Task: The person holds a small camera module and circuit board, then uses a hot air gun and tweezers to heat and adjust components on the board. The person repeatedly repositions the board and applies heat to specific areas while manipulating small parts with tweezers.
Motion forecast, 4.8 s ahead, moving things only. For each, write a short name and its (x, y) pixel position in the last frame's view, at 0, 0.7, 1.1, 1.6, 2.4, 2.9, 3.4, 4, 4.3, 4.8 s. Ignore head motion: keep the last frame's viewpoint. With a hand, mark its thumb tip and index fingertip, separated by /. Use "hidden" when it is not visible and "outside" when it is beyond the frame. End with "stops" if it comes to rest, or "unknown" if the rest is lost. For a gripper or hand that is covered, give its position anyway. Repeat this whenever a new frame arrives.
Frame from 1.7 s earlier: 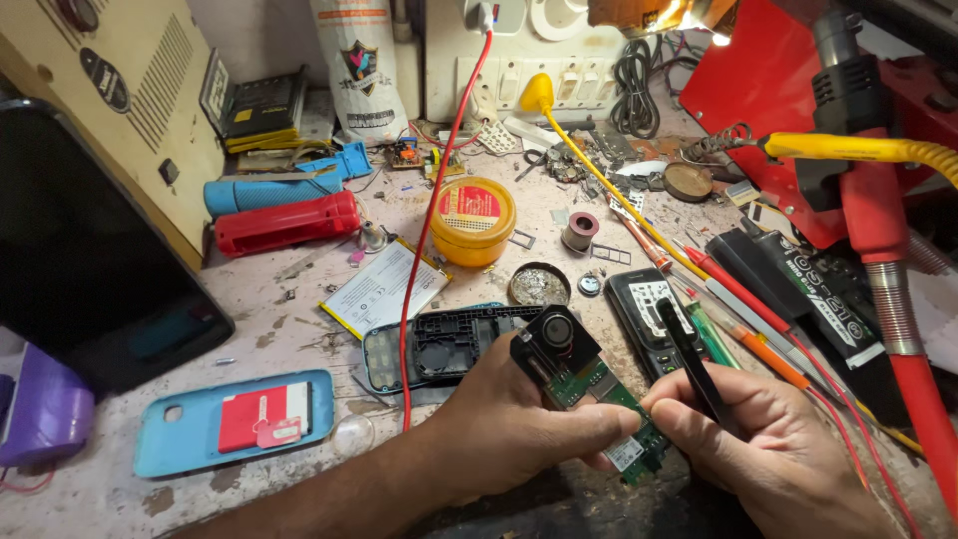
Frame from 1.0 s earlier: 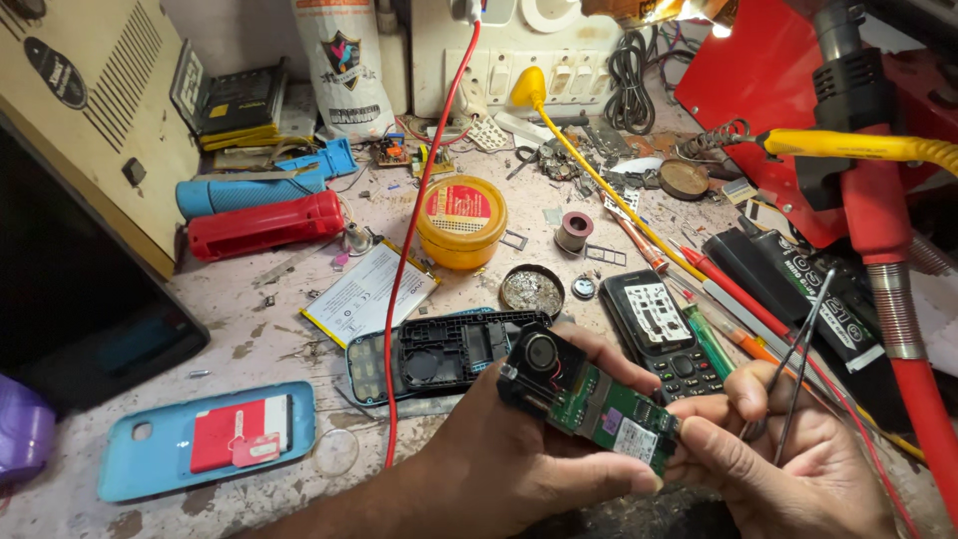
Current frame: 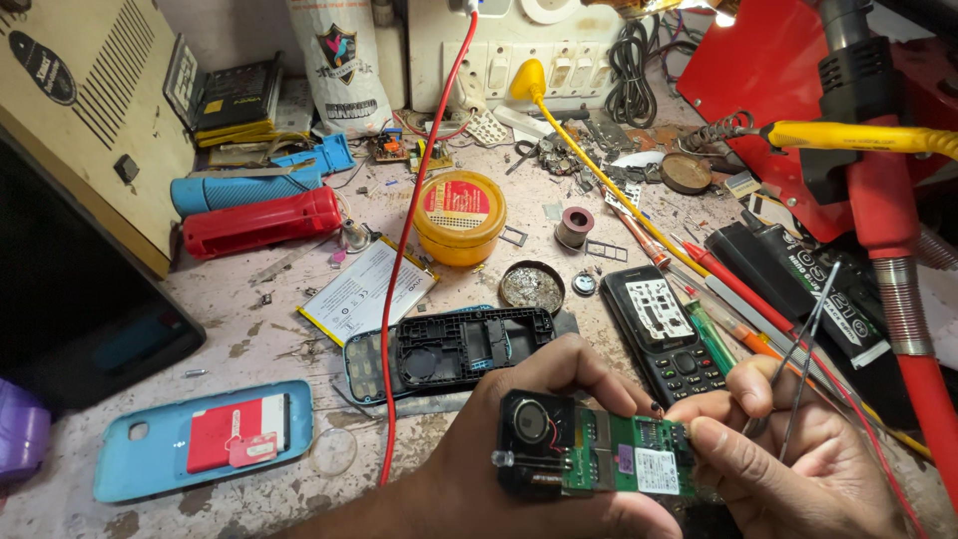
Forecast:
green phone circuit board: (596, 449) (686, 509) (692, 514) (694, 515) (655, 511) (643, 499) (639, 503) stops
black metal tweezers: (804, 353) (785, 359) (792, 365) (801, 364) (839, 397) (782, 497) (771, 500) (761, 512) stops
left hand: outside/(612, 416) (638, 529)/(641, 519) (641, 537)/(658, 527) (649, 535)/(645, 501) (607, 529)/(622, 518) (609, 522)/(608, 509) (591, 510)/(615, 496) (595, 510)/(607, 502) (595, 509)/(604, 501) (584, 508)/(610, 489)
right hand: (718, 437)/(726, 438) (702, 447)/(696, 428) (708, 445)/(712, 446) (707, 447)/(741, 422) (832, 428)/(778, 415) (716, 472)/(718, 444) (712, 487)/(722, 473) (706, 504)/(708, 478) (712, 508)/(709, 480) (701, 502)/(696, 474)

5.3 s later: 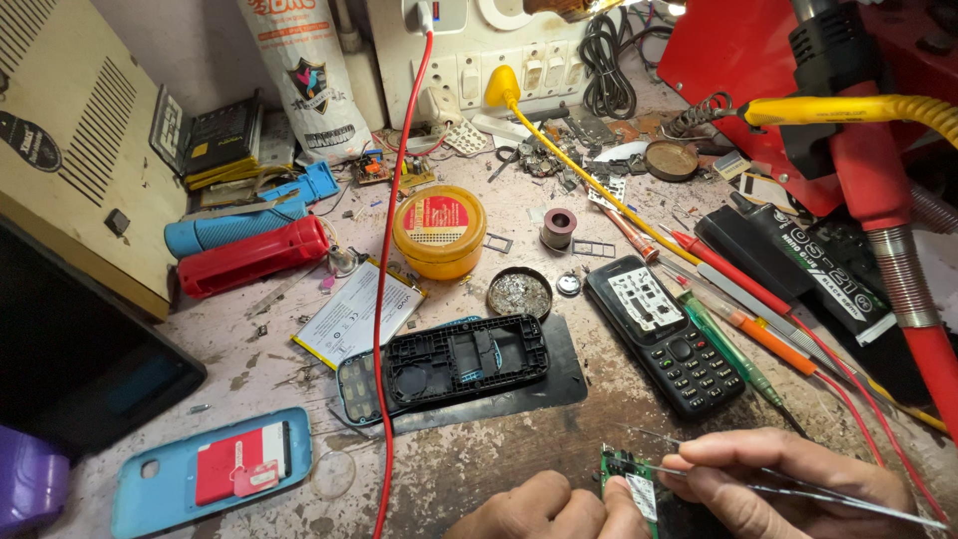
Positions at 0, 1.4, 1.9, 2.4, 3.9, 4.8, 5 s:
green phone circuit board: (638, 502) (597, 467) (598, 476) (597, 480) (588, 474) (591, 453) (593, 465)
black metal tweezers: (775, 485) (799, 465) (793, 452) (792, 444) (802, 444) (786, 440) (783, 437)
left hand: (594, 509)/(608, 490) (660, 533)/(669, 420) (650, 531)/(671, 437) (650, 528)/(680, 443) (639, 506)/(651, 477) (644, 518)/(649, 482) (641, 530)/(661, 474)
right hand: (704, 485)/(699, 460) (724, 460)/(749, 444) (724, 467)/(764, 461) (732, 470)/(772, 471) (729, 491)/(795, 511) (719, 489)/(765, 481) (719, 488)/(765, 480)

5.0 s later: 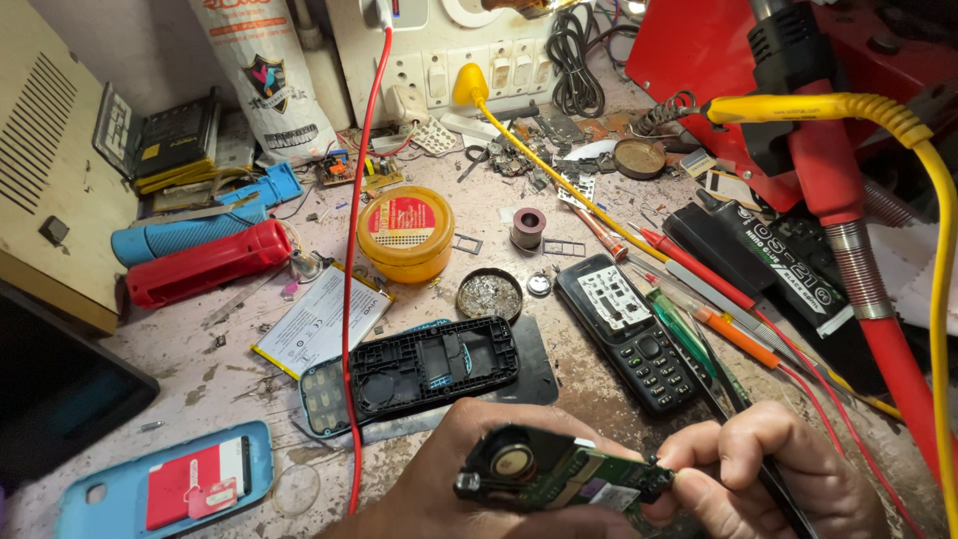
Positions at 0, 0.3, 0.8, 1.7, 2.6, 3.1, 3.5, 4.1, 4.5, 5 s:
green phone circuit board: (561, 469) (561, 463) (540, 385) (570, 365) (566, 370) stops
black metal tweezers: (748, 431) (748, 430) (782, 416) (862, 408) (643, 471) (649, 475) (641, 475) (635, 477) stops
left hand: (605, 537)/(626, 477) (607, 530)/(628, 485) (576, 435)/(589, 376) (584, 427)/(591, 383) (579, 418)/(593, 375) (584, 425)/(599, 384) (580, 424)/(600, 380) stops
right hand: (688, 484)/(731, 475) (691, 487)/(735, 478) (919, 487)/(785, 367) (850, 450)/(783, 384) (668, 485)/(653, 443) (643, 485)/(650, 448) (635, 479)/(641, 445) (627, 478)/(638, 454) (627, 471)/(638, 440) (624, 474)/(635, 443)

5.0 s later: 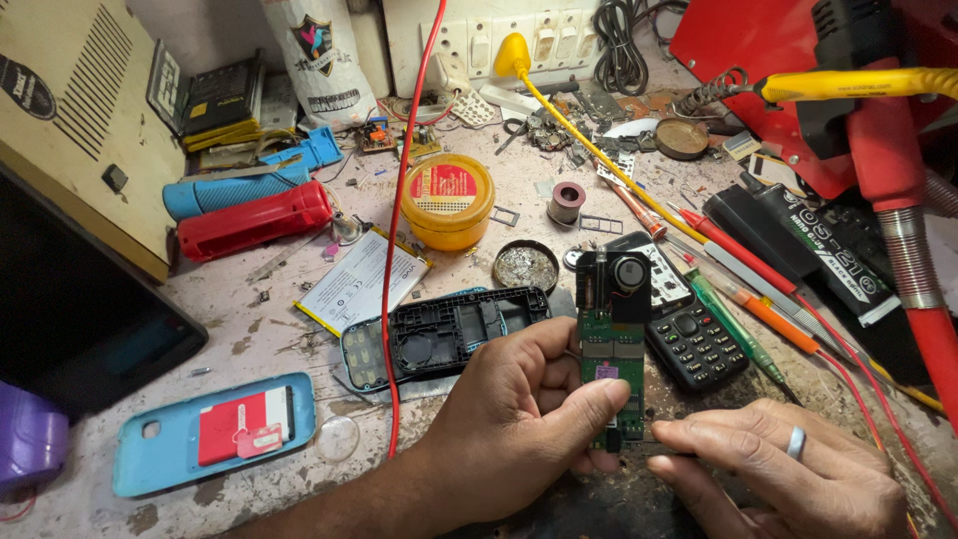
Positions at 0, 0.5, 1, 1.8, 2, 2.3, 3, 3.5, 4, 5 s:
black metal tweezers: (665, 451) (663, 456) (670, 457) (666, 463) (665, 459) (702, 456) (695, 464) (699, 461) (728, 455) (695, 454)
left hand: (622, 392)/(645, 352) (621, 398)/(641, 365) (626, 400)/(641, 368) (626, 406)/(645, 377) (623, 401)/(640, 368) (625, 401)/(638, 363) (629, 405)/(636, 370) (627, 404)/(638, 362) (618, 389)/(633, 347) (621, 394)/(629, 356)
right hand: (658, 451)/(673, 420) (660, 458)/(674, 434) (664, 459)/(675, 426) (660, 468)/(671, 444) (664, 460)/(678, 431) (688, 469)/(694, 430) (672, 460)/(687, 432) (680, 465)/(690, 427) (694, 458)/(714, 417) (677, 452)/(694, 423)

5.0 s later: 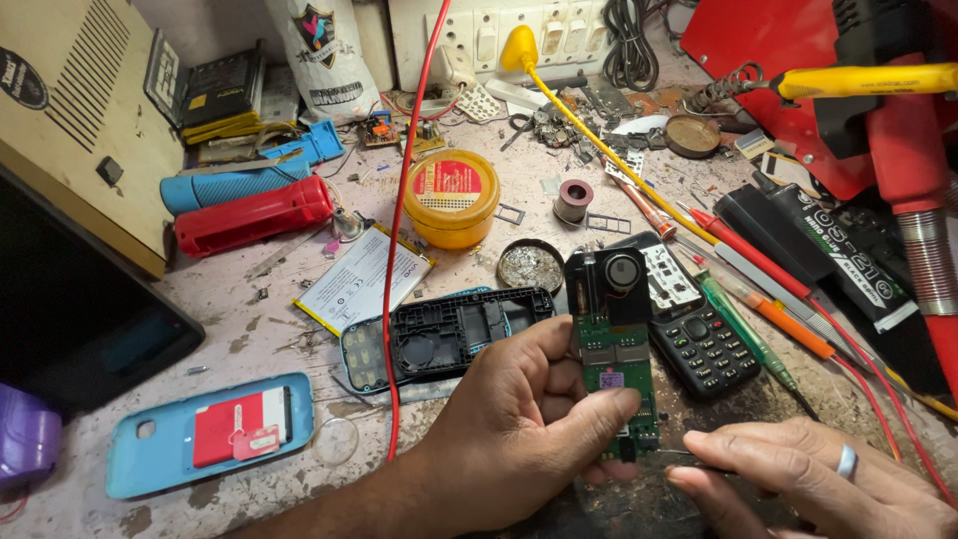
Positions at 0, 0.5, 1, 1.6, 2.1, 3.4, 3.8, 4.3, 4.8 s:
green phone circuit board: (614, 352) (620, 362) (638, 443) outside outside outside outside outside outside
black metal tweezers: (704, 464) (697, 472) outside hidden outside hidden hidden hidden hidden
small maroon solder wire spool: (572, 201) (572, 201) (572, 201) (572, 201) (572, 201) (572, 201) (572, 201) (668, 209) (699, 456)
left hand: (629, 404)/(637, 363) (632, 407)/(646, 368) (632, 420)/(630, 354) (647, 475)/(626, 423) outside/(668, 434) outside outside outside outside/(660, 444)
right hand: (684, 461)/(703, 432) (681, 461)/(705, 432) (695, 484)/(709, 425) (755, 512)/(758, 474) (746, 473)/(744, 438) outside/(766, 521) (662, 402)/(676, 338) (669, 297)/(689, 239) outside/(757, 506)

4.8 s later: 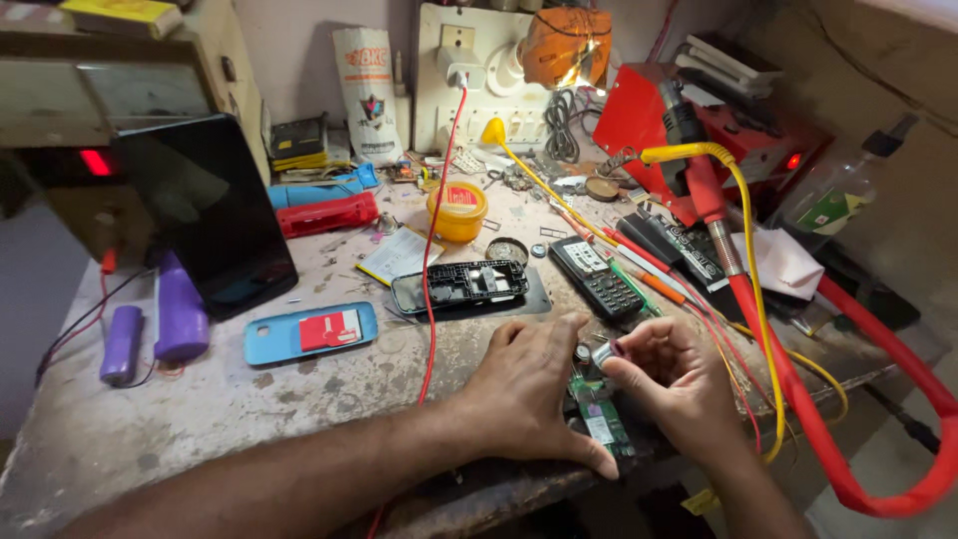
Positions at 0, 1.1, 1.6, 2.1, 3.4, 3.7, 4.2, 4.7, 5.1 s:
green phone circuit board: (597, 406) (605, 438) stops
small maroon solder wire spool: (606, 355) (595, 398) stops
light green precision tool: hidden hidden hidden hidden hidden hidden hidden (684, 362) (716, 302)
left hand: (609, 479)/(576, 311) (611, 500)/(576, 335) (606, 499)/(583, 333) (613, 495)/(582, 337) (619, 497)/(586, 335) (614, 494)/(584, 336) (614, 495)/(586, 337) (618, 496)/(591, 335) (623, 494)/(591, 335)
right hand: (613, 363)/(625, 342) (634, 363)/(638, 346) (677, 334)/(680, 324) (638, 300)/(642, 292) (627, 277)/(628, 270) (641, 297)/(647, 284) (625, 298)/(618, 276) (686, 358)/(689, 322) (710, 307)/(723, 305)

